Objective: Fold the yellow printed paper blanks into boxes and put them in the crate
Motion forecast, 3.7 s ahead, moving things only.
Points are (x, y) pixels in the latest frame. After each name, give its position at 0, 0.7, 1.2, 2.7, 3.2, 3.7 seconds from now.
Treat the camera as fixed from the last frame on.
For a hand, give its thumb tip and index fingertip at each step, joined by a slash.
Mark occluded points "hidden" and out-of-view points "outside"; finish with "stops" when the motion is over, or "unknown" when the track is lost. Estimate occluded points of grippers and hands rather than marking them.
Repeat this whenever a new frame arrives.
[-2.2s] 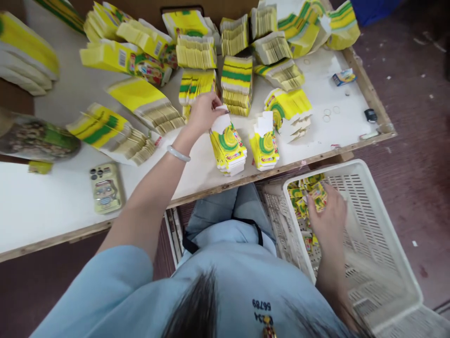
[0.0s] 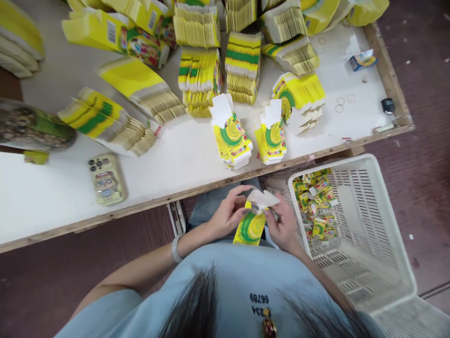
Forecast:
yellow printed paper box: (231, 132) (231, 132) (228, 130) (286, 187) (269, 181) (258, 211)
left hand: (247, 208)/(251, 186) (248, 203)/(257, 186) (233, 94)/(218, 93) (270, 218)/(269, 163) (264, 190)/(268, 185) unknown

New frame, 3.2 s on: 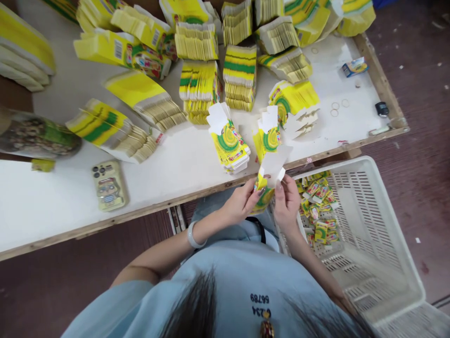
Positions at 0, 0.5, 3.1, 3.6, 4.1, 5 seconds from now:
yellow printed paper box: (266, 185) (257, 214) hidden hidden hidden hidden
yellow printed paper box: (228, 139) (228, 139) (284, 188) (265, 185) (256, 211) (255, 225)
right hand: (277, 186)/(274, 176) (268, 208)/(268, 200) unknown

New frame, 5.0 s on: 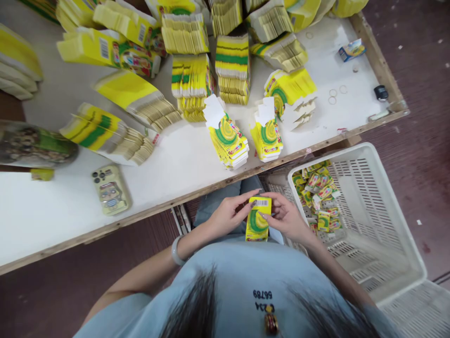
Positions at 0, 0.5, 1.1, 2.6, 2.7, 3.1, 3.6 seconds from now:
yellow printed paper box: (258, 219) (259, 218) (331, 175) hidden hidden hidden hidden
yellow printed paper box: (226, 132) (226, 132) (226, 134) (273, 178) (266, 182) (259, 196) (255, 222)
left hand: (253, 205)/(261, 193) (254, 207)/(260, 193) (224, 106)/(207, 84) (271, 208)/(275, 171) (268, 203)/(272, 173) (254, 190)/(251, 171) (246, 205)/(254, 185)
right hand: (259, 216)/(258, 199) (261, 215)/(259, 197) (331, 185)/(375, 170) unknown

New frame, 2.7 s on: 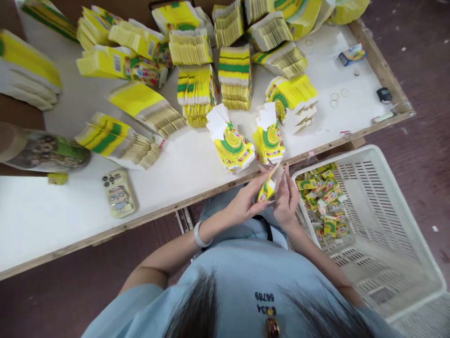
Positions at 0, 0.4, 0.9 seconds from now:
yellow printed paper box: (269, 186) (262, 200) (258, 225)
left hand: (270, 207)/(274, 176) (257, 193)/(253, 175) (249, 208)/(256, 188)

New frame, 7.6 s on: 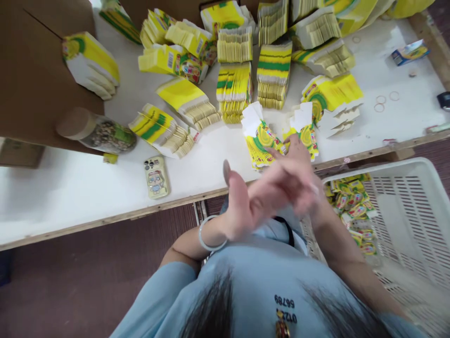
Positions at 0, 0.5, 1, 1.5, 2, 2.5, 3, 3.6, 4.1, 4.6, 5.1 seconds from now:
yellow printed paper box: (262, 137) (268, 136) (303, 180) (293, 194) (280, 201) (275, 214) (275, 213) (275, 223) (276, 223) (383, 203) hidden
yellow printed paper box: hidden hidden (261, 137) (261, 137) (261, 137) (261, 137) (261, 137) (261, 137) (261, 137) (255, 135) (283, 137)
right hand: (269, 146)/(283, 143) (282, 144)/(288, 155) (296, 184)/(301, 176) (290, 194)/(283, 182) (290, 191)/(295, 183) (285, 206)/(281, 196) (285, 207)/(279, 197) (276, 226)/(274, 201) (286, 211)/(276, 201) (367, 196)/(391, 180) (282, 163)/(303, 133)

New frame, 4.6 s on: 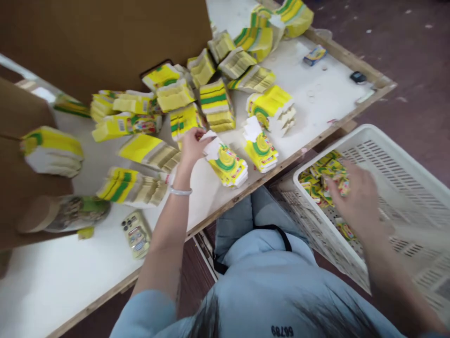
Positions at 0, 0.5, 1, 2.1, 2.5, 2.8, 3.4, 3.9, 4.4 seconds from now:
yellow printed paper box: (224, 159) (235, 158) (260, 182) (260, 204) (259, 214) (260, 230) (264, 239) (262, 236) (336, 179)
left hand: (215, 137)/(206, 133) (210, 154)/(191, 128) (267, 220)/(234, 158) (254, 208)/(259, 193) (255, 207)/(238, 190) (254, 221)/(248, 204) (253, 224)/(259, 207) (248, 219)/(254, 200) (210, 137)/(203, 139)
right hand: (328, 181)/(340, 159) (238, 182)/(244, 152) (259, 178)/(246, 169) (259, 198)/(256, 202) (265, 205)/(270, 185) (263, 216)/(260, 207) (265, 238)/(257, 218) (262, 223)/(252, 211) (332, 174)/(364, 153)

